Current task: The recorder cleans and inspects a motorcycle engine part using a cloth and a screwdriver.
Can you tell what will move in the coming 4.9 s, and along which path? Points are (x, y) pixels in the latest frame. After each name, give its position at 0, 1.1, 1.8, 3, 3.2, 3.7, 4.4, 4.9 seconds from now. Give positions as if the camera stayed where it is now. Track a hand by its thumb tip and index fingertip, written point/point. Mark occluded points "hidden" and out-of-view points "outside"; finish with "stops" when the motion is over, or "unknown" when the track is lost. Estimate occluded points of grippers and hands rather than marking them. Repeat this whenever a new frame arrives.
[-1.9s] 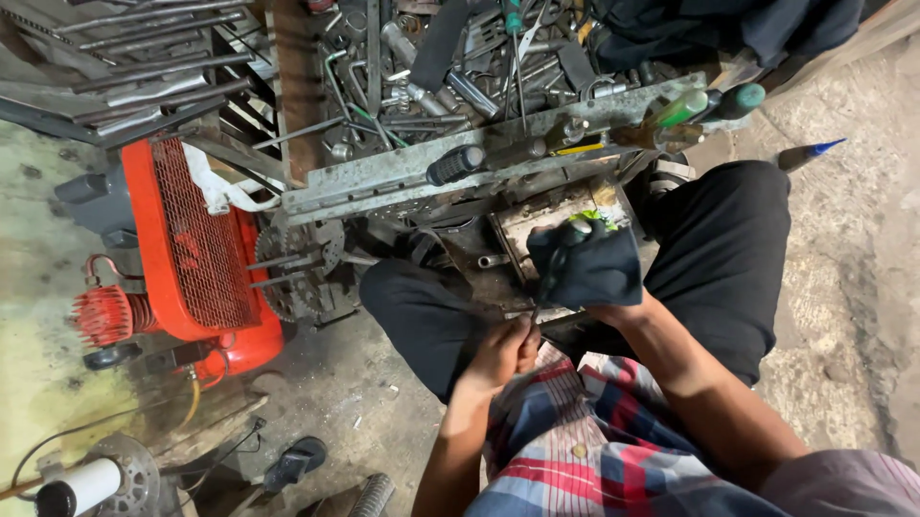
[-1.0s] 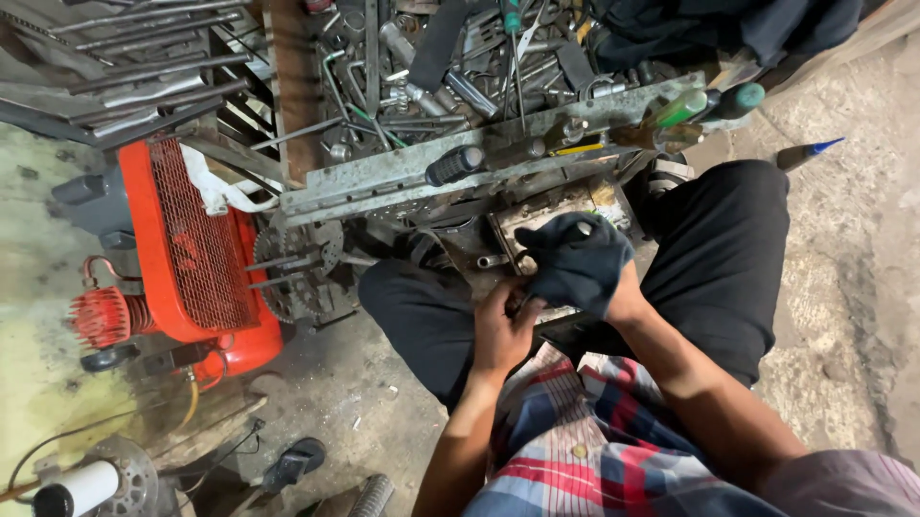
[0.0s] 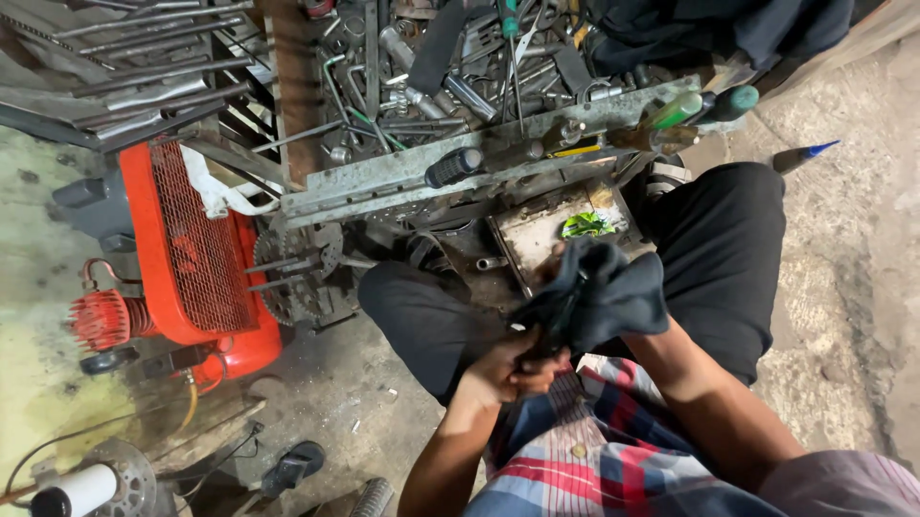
green-handled screwdriver: (556, 325) (513, 299) (518, 300) (581, 273) (572, 257) (578, 284) (544, 272) (540, 264)
dark blue-grey cloth: (601, 294) (564, 274) (555, 297) (633, 255) (617, 243) (618, 258) (579, 238) (574, 250)
left hand: (536, 328)/(555, 362) (529, 313)/(517, 303) (524, 322)/(522, 308) (561, 289)/(578, 298) (564, 268)/(563, 258) (568, 285)/(574, 282) (558, 271)/(543, 254) (549, 277)/(537, 253)
right hand: (563, 306)/(556, 283) (546, 305)/(536, 284) (534, 321)/(540, 317) (613, 278)/(591, 245) (606, 257)/(585, 223) (592, 285)/(580, 245) (559, 239)/(563, 230) (549, 260)/(543, 232)

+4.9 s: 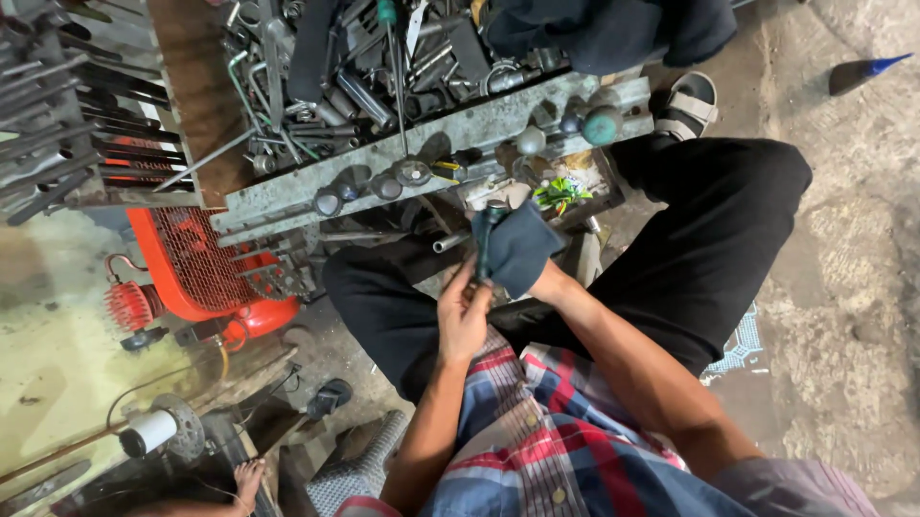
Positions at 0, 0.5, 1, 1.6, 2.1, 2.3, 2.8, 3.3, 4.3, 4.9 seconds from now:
green-handled screwdriver: (482, 267) (497, 262) (507, 253) (527, 266) (520, 260) (529, 259) (516, 255) (485, 270) (461, 267) (454, 267)
dark blue-grey cloth: (520, 248) (536, 230) (537, 224) (541, 235) (544, 225) (558, 225) (536, 237) (512, 256) (496, 274) (485, 276)
left hand: (488, 282)/(478, 255) (490, 288)/(494, 290) (503, 282)/(508, 283) (520, 294)/(527, 308) (515, 291)/(526, 304) (518, 289)/(521, 294) (514, 287)/(526, 301) (478, 275)/(465, 249) (417, 263)/(412, 249) (408, 259)/(404, 251)
right hand: (491, 262)/(487, 230) (520, 213)/(498, 211) (530, 210)/(516, 217) (540, 199)/(534, 222) (518, 217)/(514, 209) (557, 194)/(536, 208) (507, 231)/(501, 220) (491, 273)/(498, 262) (495, 287)/(488, 258) (487, 284)/(489, 270)

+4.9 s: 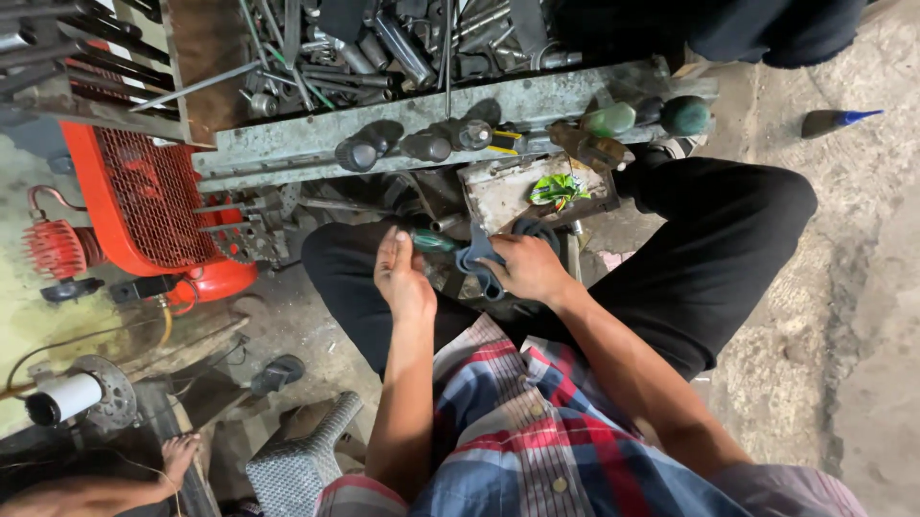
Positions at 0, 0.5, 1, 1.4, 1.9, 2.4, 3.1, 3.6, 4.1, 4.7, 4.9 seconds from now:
green-handled screwdriver: (451, 247) (431, 234) (425, 238) (412, 239) (383, 242) (470, 250) (464, 246) (489, 242) (498, 240) (518, 254) (520, 259)
dark blue-grey cloth: (484, 258) (488, 252) (481, 263) (479, 268) (516, 236) (517, 212) (485, 225) (483, 230) (499, 230) (511, 228) (525, 220)
left hand: (403, 234)/(398, 225) (369, 228)/(367, 215) (444, 246)/(447, 236) (427, 244)/(425, 236) (401, 250)/(397, 236) (475, 265)/(474, 259) (469, 259)/(467, 251) (488, 268)/(468, 262) (489, 267)/(488, 274) (504, 271)/(510, 288) (512, 280)/(510, 288)
right hand: (486, 267)/(489, 253) (496, 265)/(500, 254) (486, 272)/(481, 264) (489, 280)/(492, 269) (515, 242)/(514, 233) (540, 203)/(528, 221) (528, 254)/(482, 220) (509, 245)/(498, 220) (491, 247)/(491, 231) (534, 218)/(511, 208) (561, 196)/(537, 180)

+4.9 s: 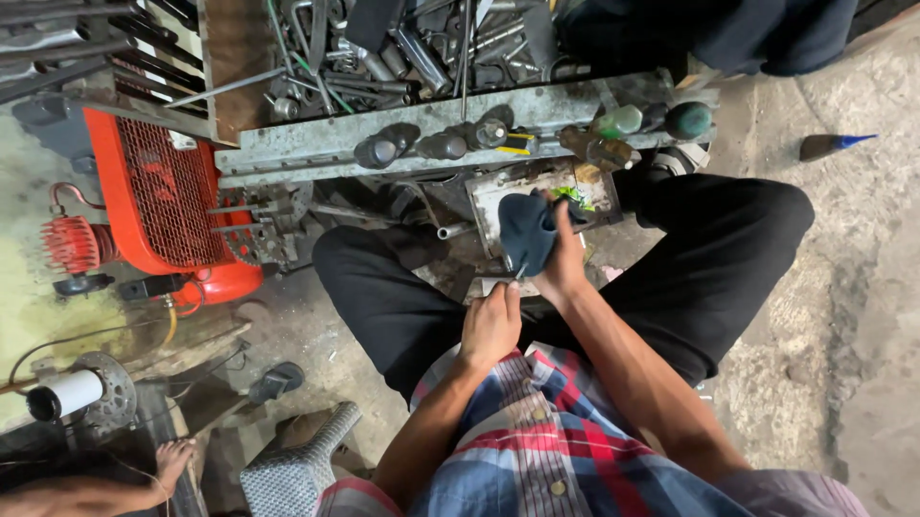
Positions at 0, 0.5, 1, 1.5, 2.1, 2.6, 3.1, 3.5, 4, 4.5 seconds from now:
green-handled screwdriver: (523, 267) (525, 270) (522, 283) (486, 291) (476, 285) (484, 306) (482, 278) (510, 271) stops
dark blue-grey cloth: (529, 230) (530, 227) (556, 216) (521, 246) (507, 242) (516, 262) (528, 234) (507, 228) (525, 231) (509, 233)
left hand: (515, 287)/(512, 296) (517, 290)/(508, 305) (499, 306)/(490, 319) (475, 301)/(448, 316) (464, 300)/(443, 318) (474, 314)/(456, 326) (471, 295)/(465, 327) (507, 294)/(500, 308) (507, 286)/(503, 282) (492, 275)/(510, 306)
right hand: (564, 206)/(541, 191) (564, 197)/(538, 197) (585, 188)/(564, 198) (534, 210)/(520, 226) (519, 224)/(507, 234) (532, 211)/(517, 233) (590, 213)/(505, 201) (538, 210)/(529, 209) (537, 216)/(535, 226) (552, 212)/(520, 214)

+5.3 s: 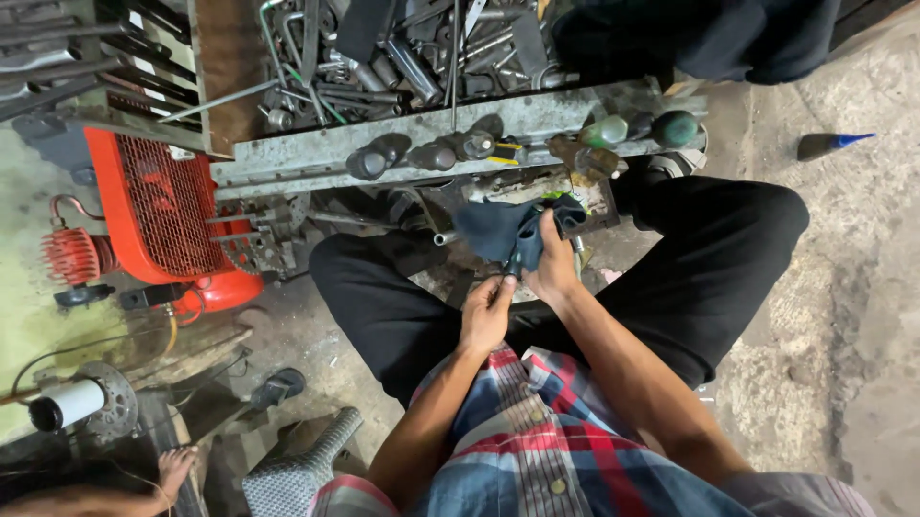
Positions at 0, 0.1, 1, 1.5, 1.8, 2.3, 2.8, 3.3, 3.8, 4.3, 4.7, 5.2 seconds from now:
green-handled screwdriver: (513, 267) (510, 268) (530, 270) (550, 270) (551, 271) (542, 265) (539, 255) (550, 266) (533, 271) (542, 281) (530, 273) (548, 272)
dark blue-grey cloth: (512, 230) (499, 234) (549, 212) (552, 227) (575, 207) (538, 230) (552, 214) (568, 215) (547, 225) (561, 227) (532, 235) (561, 226)
left hand: (510, 278)/(511, 287) (505, 274)/(508, 289) (508, 298)/(508, 323) (521, 297)/(511, 325) (519, 305)/(506, 329) (517, 287)/(515, 316) (512, 285)/(511, 291) (511, 296)/(506, 319) (514, 302)/(514, 315) (513, 301)/(519, 325) (523, 298)/(527, 305) (517, 298)/(515, 327)
right hand: (547, 214)/(532, 212) (526, 228)/(518, 223) (572, 205)/(544, 196) (591, 206)/(556, 194) (619, 192)/(572, 173) (576, 203)/(537, 192) (571, 202)/(551, 197) (610, 195)/(575, 181) (565, 214)/(538, 211) (610, 205)/(577, 185) (542, 234)/(540, 212) (600, 199)/(571, 182)

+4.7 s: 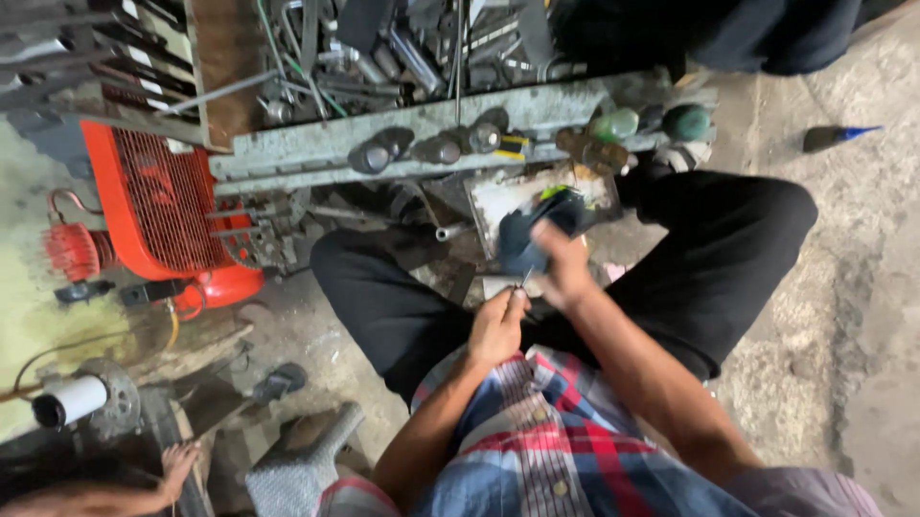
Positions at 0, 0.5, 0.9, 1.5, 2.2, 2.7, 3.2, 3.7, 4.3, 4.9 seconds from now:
green-handled screwdriver: (529, 273) (547, 272) (519, 283) (507, 300) (488, 277) (504, 274) (498, 271) (525, 278) stops
dark blue-grey cloth: (532, 234) (561, 226) (548, 221) (533, 256) (546, 241) (528, 222) (507, 226) (530, 227) (536, 243) (525, 243)
left hand: (522, 297)/(526, 305) (516, 298)/(514, 326) (491, 305)/(483, 327) (489, 303)/(457, 310) (474, 297)/(474, 327) (495, 291)/(499, 312) (493, 287)/(499, 302) (515, 295)/(512, 319) (501, 306)/(484, 332) (513, 297)/(503, 326)
right hand: (542, 233)/(540, 212) (601, 200)/(572, 182) (568, 203)/(561, 206) (540, 222)/(526, 227) (626, 215)/(546, 203) (522, 229)/(541, 210) (525, 227)/(533, 199) (571, 197)/(546, 202) (557, 210)/(526, 210) (558, 219)/(516, 216)

